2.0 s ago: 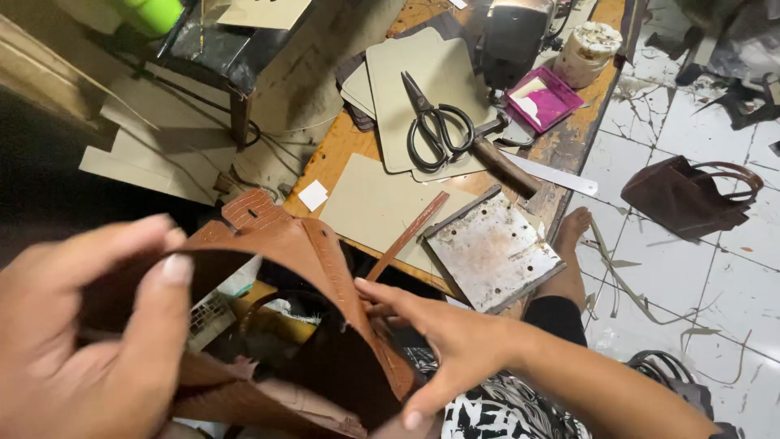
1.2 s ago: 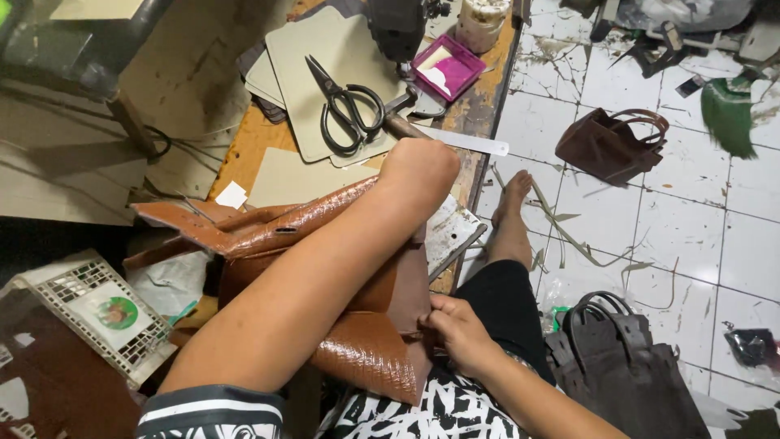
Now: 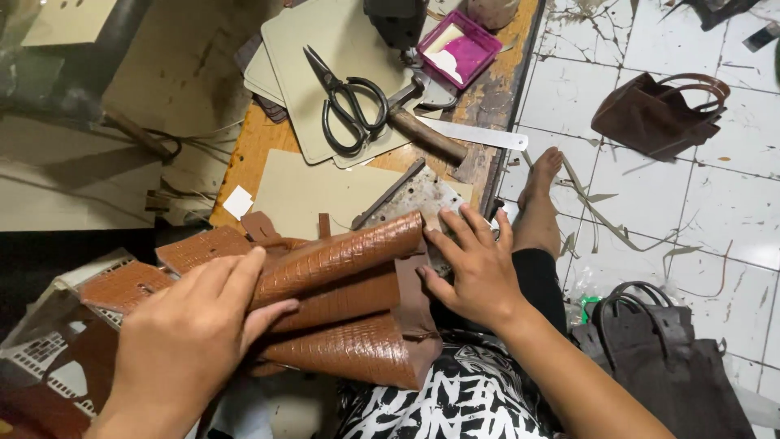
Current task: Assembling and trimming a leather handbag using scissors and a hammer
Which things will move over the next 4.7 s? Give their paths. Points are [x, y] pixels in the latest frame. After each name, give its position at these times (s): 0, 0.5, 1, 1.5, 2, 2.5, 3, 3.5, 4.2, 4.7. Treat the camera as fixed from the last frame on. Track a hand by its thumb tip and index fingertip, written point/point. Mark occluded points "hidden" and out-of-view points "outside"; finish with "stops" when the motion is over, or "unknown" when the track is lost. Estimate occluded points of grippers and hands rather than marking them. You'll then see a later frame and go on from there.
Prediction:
tan crocodile-pattern leather handbag: [317, 299] [316, 289] [349, 246] [371, 213] [358, 205] [354, 204] [360, 207] [357, 207] [358, 206] [364, 209]
white perforated metal plate: [429, 207] [458, 204] stops
left hand: [283, 298]/[247, 242] [276, 268]/[177, 260] [367, 140]/[353, 110] [386, 286]/[381, 197] [416, 298]/[408, 223] [410, 308]/[421, 266] [408, 306]/[418, 273] [405, 300]/[425, 269] [411, 305]/[419, 265] [408, 310]/[426, 268]
right hand: [424, 270]/[430, 229] [429, 295]/[421, 262] [431, 269]/[436, 241] [445, 275]/[438, 233] [436, 278]/[433, 237] [439, 270]/[436, 248] [440, 262]/[440, 252] [438, 260]/[439, 250] [442, 261]/[441, 254] [447, 263]/[446, 255]

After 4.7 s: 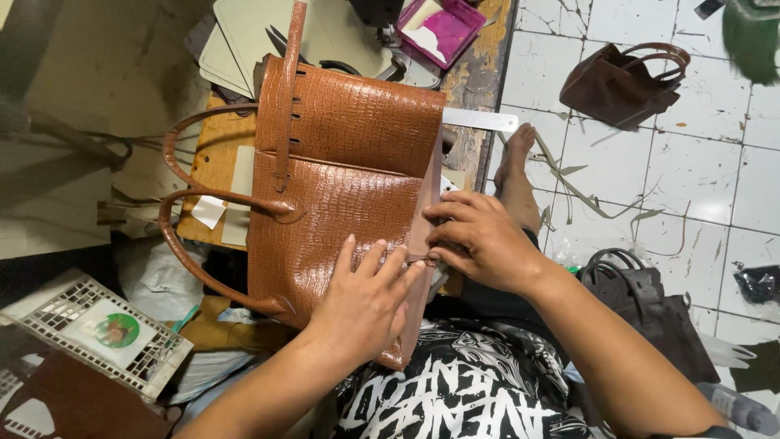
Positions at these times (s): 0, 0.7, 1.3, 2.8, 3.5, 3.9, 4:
tan crocodile-pattern leather handbag: [345, 205] [349, 217] [347, 215] [334, 212] stops
wooden-handled hammer: [395, 72] [452, 148] [465, 148] [459, 268] [461, 266] [456, 271] [451, 277]
left hand: [403, 306]/[416, 260] [410, 318]/[422, 273] [408, 316]/[418, 273] [403, 298]/[404, 263] [404, 300]/[407, 260] [402, 299]/[400, 267] [403, 298]/[402, 264]
right hand: [438, 253]/[436, 244] [474, 166]/[456, 138] [472, 167]/[477, 142] [476, 299]/[480, 263] [477, 300]/[482, 263] [471, 302]/[471, 267] [469, 304]/[467, 269]

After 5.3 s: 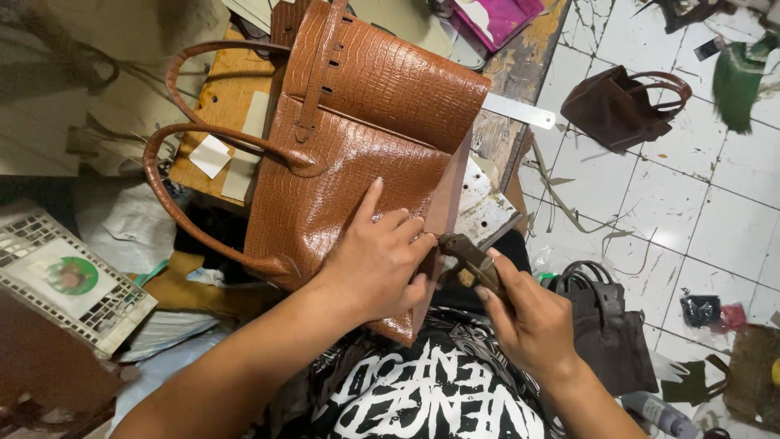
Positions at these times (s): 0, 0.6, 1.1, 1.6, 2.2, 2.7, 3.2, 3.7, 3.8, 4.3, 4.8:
tan crocodile-pattern leather handbag: [360, 165] [363, 168] [392, 189] [382, 185] [374, 181] [338, 180] [289, 223] [341, 320] [364, 303] [363, 285] [357, 273]
wooden-handled hammer: [472, 259] [468, 252] [547, 150] [512, 122] [521, 117] [525, 125] stops
left hand: [420, 274]/[425, 234] [424, 273]/[426, 236] [405, 297]/[420, 269] [332, 283]/[337, 243] [278, 268]/[274, 232] [204, 285]/[197, 263] [72, 329]/[60, 341] [311, 156]/[320, 160] [378, 189]/[395, 180] [422, 232]/[432, 207] [424, 217]/[425, 217]
right hand: [485, 288]/[495, 249] [484, 284]/[491, 245] [566, 181]/[582, 152] [522, 156]/[536, 124] [524, 140]/[550, 101] [467, 133]/[451, 100] [404, 158]/[391, 150] [431, 238]/[417, 248] [430, 245]/[420, 249] [445, 260]/[451, 246] [445, 269]/[455, 239]

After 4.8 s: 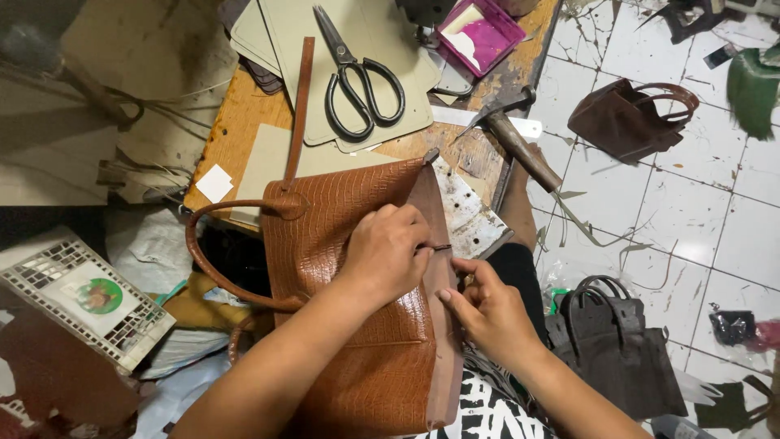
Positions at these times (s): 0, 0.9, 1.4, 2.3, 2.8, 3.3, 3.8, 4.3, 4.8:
wooden-handled hammer: [516, 143] [516, 143] [516, 143] [516, 143] [516, 143] [514, 138] [571, 166] [481, 263] [476, 258]
left hand: [421, 246]/[423, 246] [422, 257]/[422, 251] [423, 254]/[425, 245] [423, 259]/[430, 260] [424, 259]/[432, 258] [427, 258]/[436, 259] [428, 260]/[439, 255] [422, 256]/[439, 244] [428, 258]/[436, 247]
right hand: [445, 296]/[453, 266] [449, 242]/[447, 237] [444, 242]/[442, 235] [463, 246]/[458, 241] [452, 269]/[447, 255] [510, 171]/[529, 141] [539, 191]/[566, 177] [492, 284]/[500, 252] [494, 286]/[494, 248]

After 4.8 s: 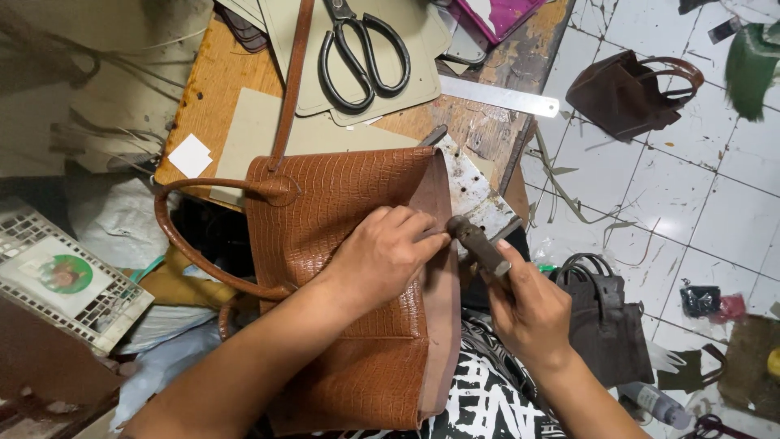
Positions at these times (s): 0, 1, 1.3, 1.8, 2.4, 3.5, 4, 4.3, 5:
wooden-handled hammer: [478, 245] [483, 244] [488, 244] [479, 238] [479, 246] [470, 243] [484, 246] [490, 246] [486, 258]
left hand: [431, 246]/[440, 234] [427, 245]/[434, 238] [426, 244]/[431, 240] [424, 243]/[427, 240] [430, 245]/[438, 234] [429, 241]/[429, 232] [433, 242]/[439, 230] [450, 232]/[439, 228] [437, 228]/[436, 228]

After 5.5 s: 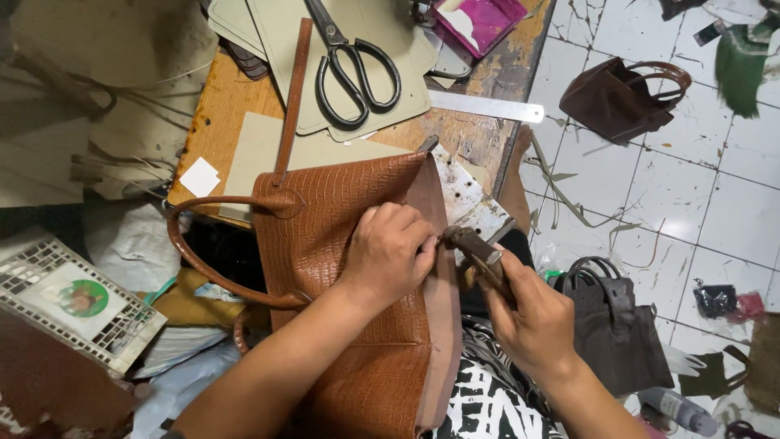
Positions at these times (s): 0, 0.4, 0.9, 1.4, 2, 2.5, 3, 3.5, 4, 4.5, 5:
tan crocodile-pattern leather handbag: [355, 295] [354, 296] [354, 288] [348, 282] [338, 296] [340, 301] [336, 301] [333, 303] [336, 303] [331, 285] [323, 279]
wooden-handled hammer: [478, 252] [530, 152] [490, 112] [495, 129] stops
black-handled scissors: [349, 63] [349, 63] [349, 63] [353, 51] [527, 208] [506, 261] [475, 267] [476, 268] [503, 225] [384, 54] [387, 65]
left hand: [431, 233]/[429, 235] [436, 251]/[433, 237] [433, 246]/[437, 244] [420, 256]/[427, 252] [411, 251]/[416, 249] [387, 261]/[395, 242] [377, 279]/[377, 260] [375, 281]/[374, 266] [378, 281]/[373, 266] [382, 273]/[379, 269] [373, 279]/[372, 282]
right hand: [491, 284]/[498, 247] [527, 179]/[537, 145] [481, 128]/[494, 101] [370, 99]/[390, 85] [516, 217]/[539, 207] [521, 257]/[537, 247] [499, 252]/[505, 232] [510, 259]/[511, 236] [510, 208]/[529, 207] [388, 82]/[406, 59] [406, 241]/[353, 204]

